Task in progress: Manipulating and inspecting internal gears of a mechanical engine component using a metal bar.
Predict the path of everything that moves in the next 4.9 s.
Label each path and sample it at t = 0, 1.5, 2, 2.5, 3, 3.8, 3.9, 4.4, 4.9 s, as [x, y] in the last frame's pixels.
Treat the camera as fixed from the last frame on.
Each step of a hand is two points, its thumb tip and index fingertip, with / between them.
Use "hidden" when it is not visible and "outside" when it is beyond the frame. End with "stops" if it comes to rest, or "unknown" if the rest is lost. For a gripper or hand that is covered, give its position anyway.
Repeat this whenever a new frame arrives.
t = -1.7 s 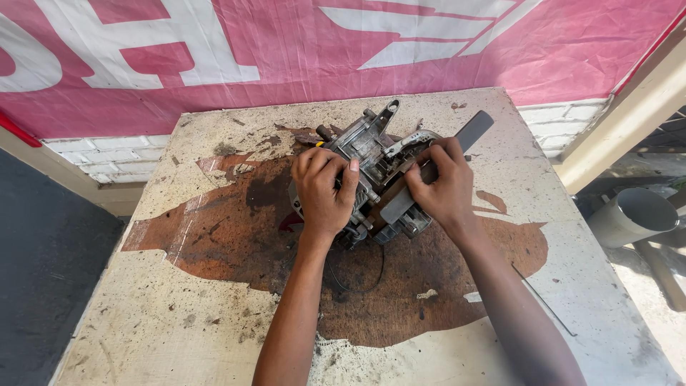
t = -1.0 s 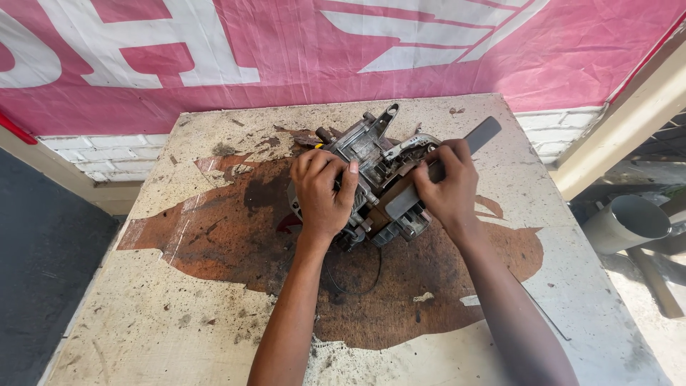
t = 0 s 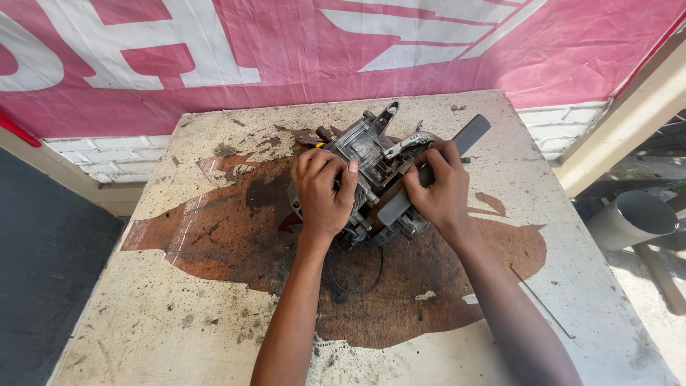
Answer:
long flat gray metal bar: [434, 169] [457, 159] [448, 161] [440, 167] [430, 170] [454, 165] [443, 170] stops
right hand: [411, 169]/[417, 166] [439, 147]/[440, 151] [429, 152]/[432, 154] [421, 160]/[423, 160] [407, 172]/[411, 170] [427, 153]/[433, 153] [410, 159]/[419, 161] [408, 157]/[416, 159] [416, 157]/[422, 154]

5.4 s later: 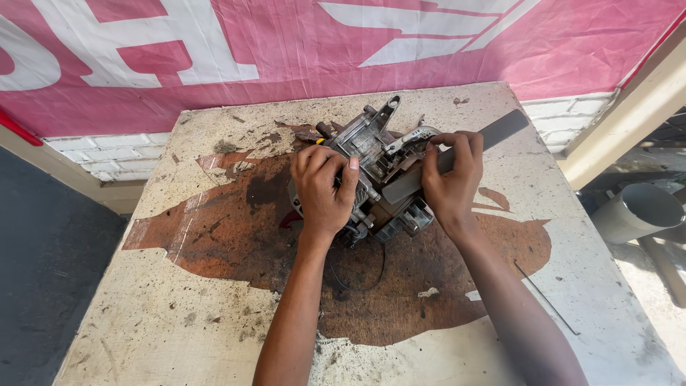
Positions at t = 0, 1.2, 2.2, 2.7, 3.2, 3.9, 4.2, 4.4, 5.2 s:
long flat gray metal bar: [454, 157] [443, 153] [434, 147] [446, 149] [431, 156] [430, 153] [447, 141] [438, 147] [444, 142]
right hand: [432, 147]/[433, 142] [414, 146]/[416, 140] [413, 133]/[484, 125] [423, 135]/[446, 129] [402, 147]/[431, 132] [412, 139]/[434, 130] [429, 126]/[458, 113] [421, 130]/[484, 101] [387, 195]/[415, 128]

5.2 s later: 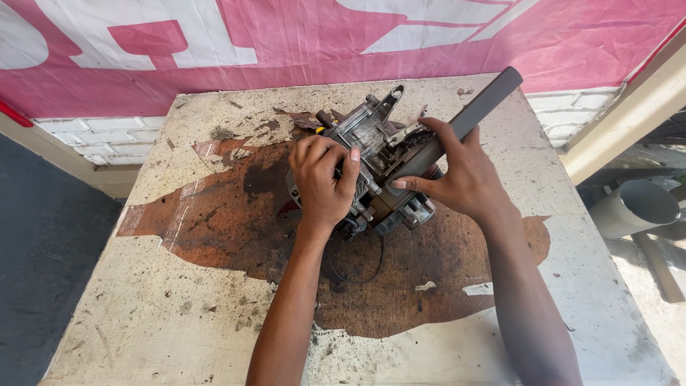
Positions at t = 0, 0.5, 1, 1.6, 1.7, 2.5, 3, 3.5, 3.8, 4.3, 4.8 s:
long flat gray metal bar: [452, 133] [451, 120] [436, 126] [455, 132] [432, 148] [443, 153] [434, 169] [466, 154] [468, 152] [441, 163] [444, 167]
right hand: [391, 186]/[422, 118] [380, 179]/[412, 123] [375, 200]/[397, 133] [389, 184]/[422, 120] [372, 207]/[397, 140] [382, 211]/[407, 144] [368, 225]/[392, 167] [388, 210]/[415, 162] [386, 204]/[419, 154] [388, 196]/[403, 153] [381, 185]/[414, 150]

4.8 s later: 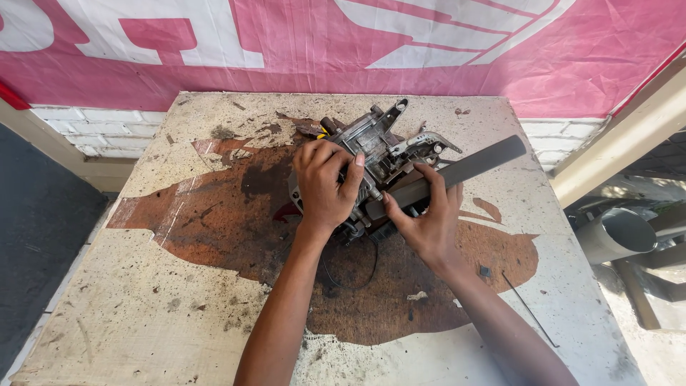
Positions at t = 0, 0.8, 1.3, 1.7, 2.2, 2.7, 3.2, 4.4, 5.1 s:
long flat gray metal bar: [445, 179] [443, 180] [462, 159] [442, 148] [436, 157] [430, 164] [448, 157] [468, 149] [436, 162]
right hand: [382, 193]/[416, 161] [379, 196]/[405, 177] [408, 165]/[416, 162] [399, 169]/[408, 166] [394, 162]/[394, 149] [389, 175]/[396, 164] [407, 161]/[414, 153] [432, 149]/[438, 147] [394, 174]/[404, 165]

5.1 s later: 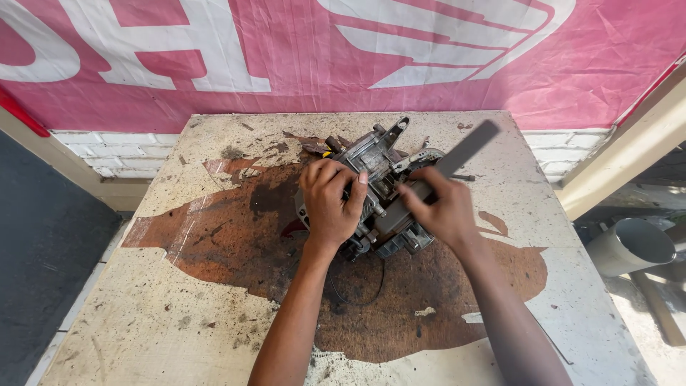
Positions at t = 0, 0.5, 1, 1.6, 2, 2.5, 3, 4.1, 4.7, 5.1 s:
long flat gray metal bar: [437, 177] [505, 163] [459, 171] [445, 175] [429, 182] [432, 181] [431, 184] [445, 175] [457, 171] [441, 176]
right hand: [397, 189]/[405, 180] [477, 152]/[478, 157] [412, 174]/[423, 169] [403, 181]/[411, 174] [386, 198]/[399, 187] [390, 195]/[403, 186] [390, 194]/[403, 187] [403, 182]/[411, 173] [427, 169]/[429, 166] [399, 185]/[410, 176]

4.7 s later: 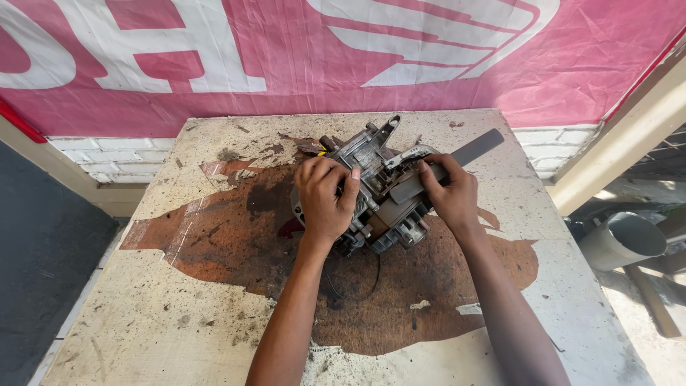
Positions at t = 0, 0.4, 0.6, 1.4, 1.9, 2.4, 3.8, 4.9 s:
long flat gray metal bar: [447, 166] [431, 172] [447, 166] [436, 168] [434, 166] [445, 163] [444, 161] [437, 168]
right hand: [417, 165]/[420, 162] [391, 181]/[401, 172] [414, 165]/[420, 161] [397, 173]/[405, 166] [396, 174]/[402, 166] [404, 171]/[412, 162] [407, 173]/[414, 162] [388, 181]/[401, 169]

